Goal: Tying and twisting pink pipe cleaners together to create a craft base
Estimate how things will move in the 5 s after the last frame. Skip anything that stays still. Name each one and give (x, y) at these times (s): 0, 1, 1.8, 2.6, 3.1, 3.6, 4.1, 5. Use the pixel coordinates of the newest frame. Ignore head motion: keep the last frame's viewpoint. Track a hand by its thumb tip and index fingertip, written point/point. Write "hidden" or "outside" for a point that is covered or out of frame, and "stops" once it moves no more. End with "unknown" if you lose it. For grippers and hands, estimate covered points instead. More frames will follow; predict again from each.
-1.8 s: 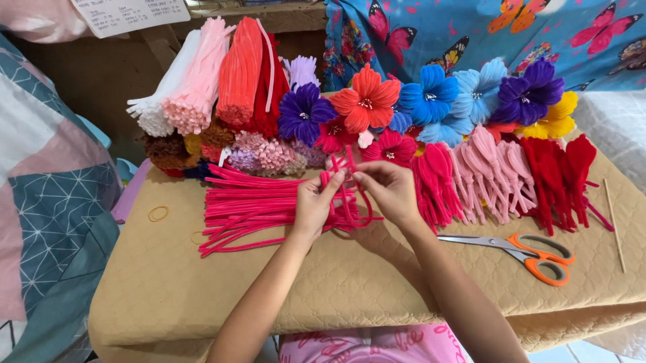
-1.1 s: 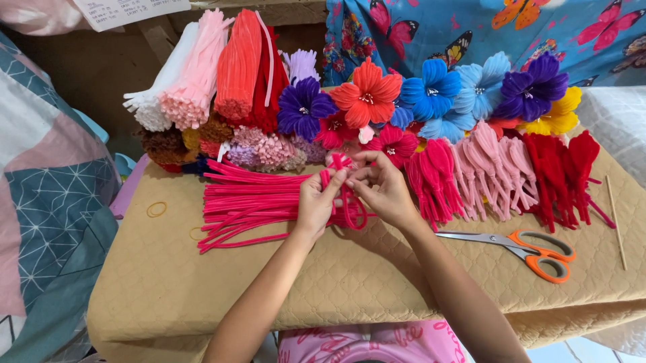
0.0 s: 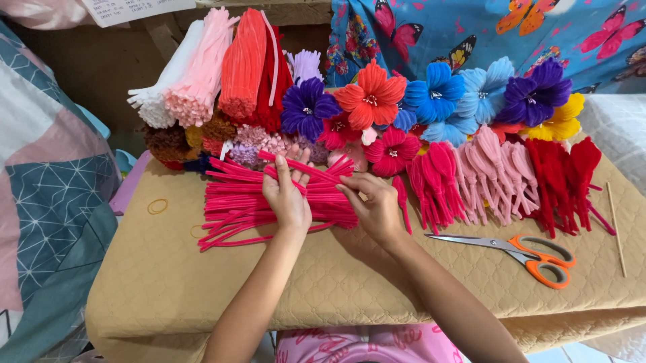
pink pipe cleaner petal bunch: (315, 174) (351, 178) (356, 184) stops
left hand: (278, 157)/(283, 152) (350, 177)/(352, 175) (355, 183)/(356, 185) (327, 162)/(342, 160) (335, 170)/(342, 170) (340, 172)/(345, 174) (349, 178)/(349, 175) (338, 167)/(341, 163)
right hand: (339, 186)/(336, 178) (361, 178)/(360, 173) (392, 149)/(381, 149) (365, 198)/(367, 203) (366, 201)/(368, 207) (371, 196)/(368, 201) (358, 183)/(359, 181) (355, 193)/(356, 196)

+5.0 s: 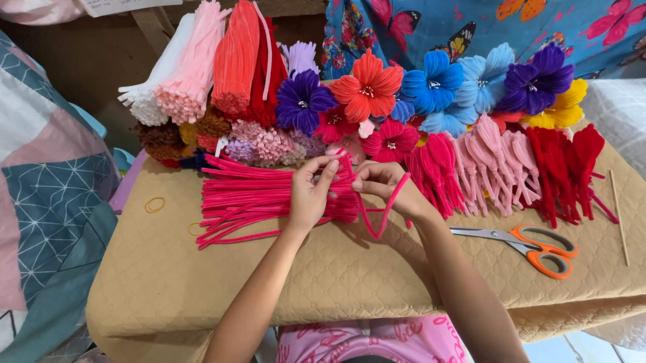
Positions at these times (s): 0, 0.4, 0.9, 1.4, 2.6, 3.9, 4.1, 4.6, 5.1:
pink pipe cleaner petal bunch: (349, 178) (351, 181) (354, 180) (360, 181) (347, 178) (354, 167) (355, 166) (357, 168) (365, 145)
left hand: (334, 161)/(338, 156) (340, 163)/(344, 159) (347, 167)/(348, 161) (357, 189)/(359, 183) (344, 180)/(341, 192) (353, 170)/(353, 168) (353, 171)/(356, 171) (356, 170)/(358, 171) (351, 153)/(349, 155)
right hand: (353, 187)/(353, 190) (361, 192)/(362, 197) (361, 188)/(361, 192) (358, 169)/(355, 168) (353, 187)/(345, 176) (360, 164)/(356, 162) (362, 166)/(359, 166) (364, 165)/(361, 164) (365, 153)/(371, 146)

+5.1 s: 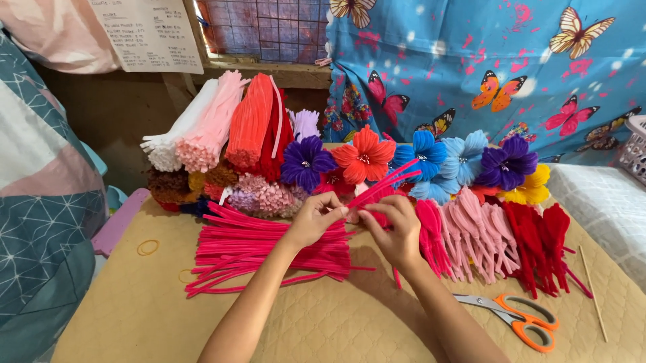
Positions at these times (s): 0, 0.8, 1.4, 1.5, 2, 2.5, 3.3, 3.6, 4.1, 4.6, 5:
pink pipe cleaner petal bunch: (361, 205) (353, 225) (366, 235) (366, 227) (367, 227) (365, 212) (343, 205) (346, 201) (337, 203) (356, 213) (366, 210)
left hand: (348, 211)/(346, 213) (344, 226)/(344, 230) (364, 235)/(352, 239) (363, 233)/(353, 235) (363, 232)/(361, 236) (363, 225)/(357, 222) (339, 194)/(338, 195) (348, 198)/(343, 200) (344, 193)/(339, 195) (357, 222)/(327, 178) (370, 221)/(325, 167)
right hand: (361, 212)/(367, 207) (366, 228)/(353, 221) (367, 227)/(373, 234) (369, 228)/(368, 232) (367, 230)/(365, 226) (372, 218)/(373, 204) (361, 223)/(359, 227) (377, 214)/(375, 220) (338, 234)/(340, 239) (366, 222)/(368, 210) (372, 216)/(372, 217)

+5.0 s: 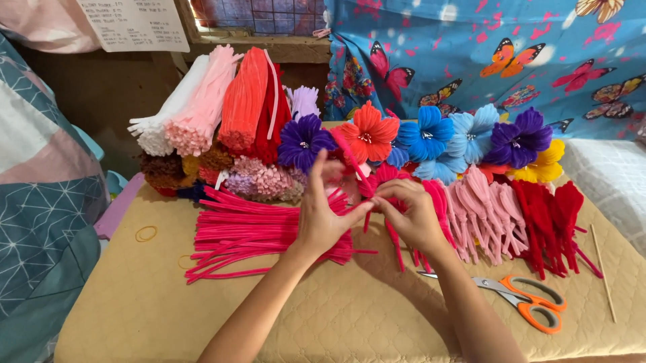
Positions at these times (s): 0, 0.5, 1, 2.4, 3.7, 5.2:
pink pipe cleaner petal bunch: (367, 194) (368, 200) (378, 188) (367, 194) (370, 207) (373, 257)
left hand: (372, 204)/(323, 148) (370, 213)/(370, 210) (322, 169)/(339, 170) (366, 199)/(365, 199) (371, 213)/(368, 210) (388, 268)/(392, 288)
right hand: (374, 199)/(374, 200) (369, 202)/(368, 200) (387, 186)/(388, 190) (378, 196)/(375, 197) (375, 203)/(376, 202) (394, 242)/(375, 228)

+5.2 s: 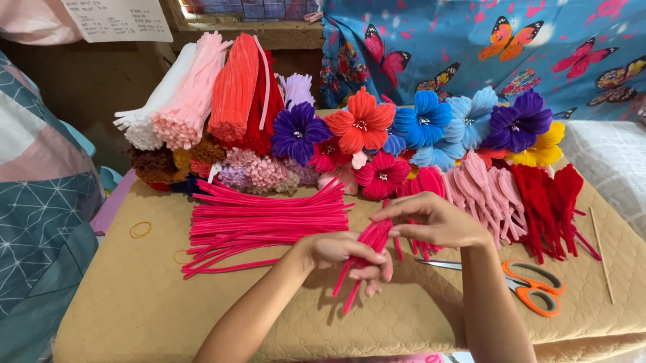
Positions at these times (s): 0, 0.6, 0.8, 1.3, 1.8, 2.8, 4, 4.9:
pink pipe cleaner petal bunch: (369, 247) (372, 245) (355, 204) (339, 201) (334, 196) (327, 200) (339, 232) (330, 198)
left hand: (385, 258)/(389, 278) (392, 263)/(407, 285) (368, 192)/(378, 201) (359, 188)/(369, 159) (343, 181)/(358, 153) (338, 185)/(355, 152) (348, 231)/(347, 235) (322, 191)/(314, 194)
right hand: (390, 232)/(370, 218) (384, 227)/(370, 218) (386, 181)/(386, 171) (360, 200)/(359, 195) (356, 205)/(352, 192) (353, 205)/(349, 199) (354, 225)/(350, 223) (339, 213)/(336, 212)

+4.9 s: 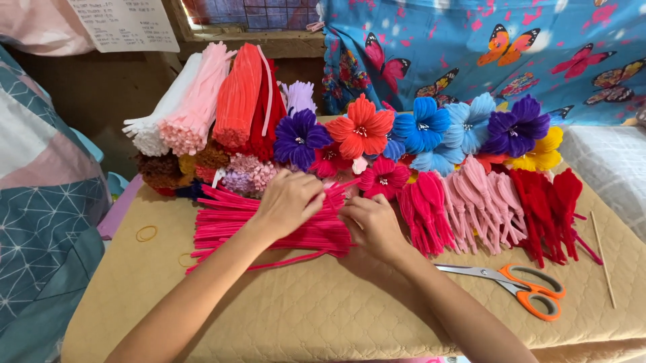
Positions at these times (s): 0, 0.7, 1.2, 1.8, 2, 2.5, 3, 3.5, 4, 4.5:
pink pipe cleaner petal bunch: (331, 202) (331, 204) (345, 233) (340, 238) (341, 241) (325, 227) (336, 234) (335, 236) (327, 239) (347, 242)
left hand: (324, 194)/(316, 198) (321, 201)/(314, 204) (340, 237)/(333, 241) (332, 238)/(328, 239) (334, 244)/(330, 246) (327, 219)/(334, 223) (330, 236)/(326, 235) (330, 235)/(324, 234) (321, 236)/(320, 242) (340, 235)/(339, 235)
right hand: (341, 217)/(337, 216) (345, 213)/(342, 209) (345, 223)/(343, 225) (344, 229)/(345, 228) (338, 235)/(339, 238) (344, 216)/(343, 212) (340, 228)/(341, 228) (338, 233)/(340, 232) (334, 234)/(332, 228) (344, 249)/(345, 245)

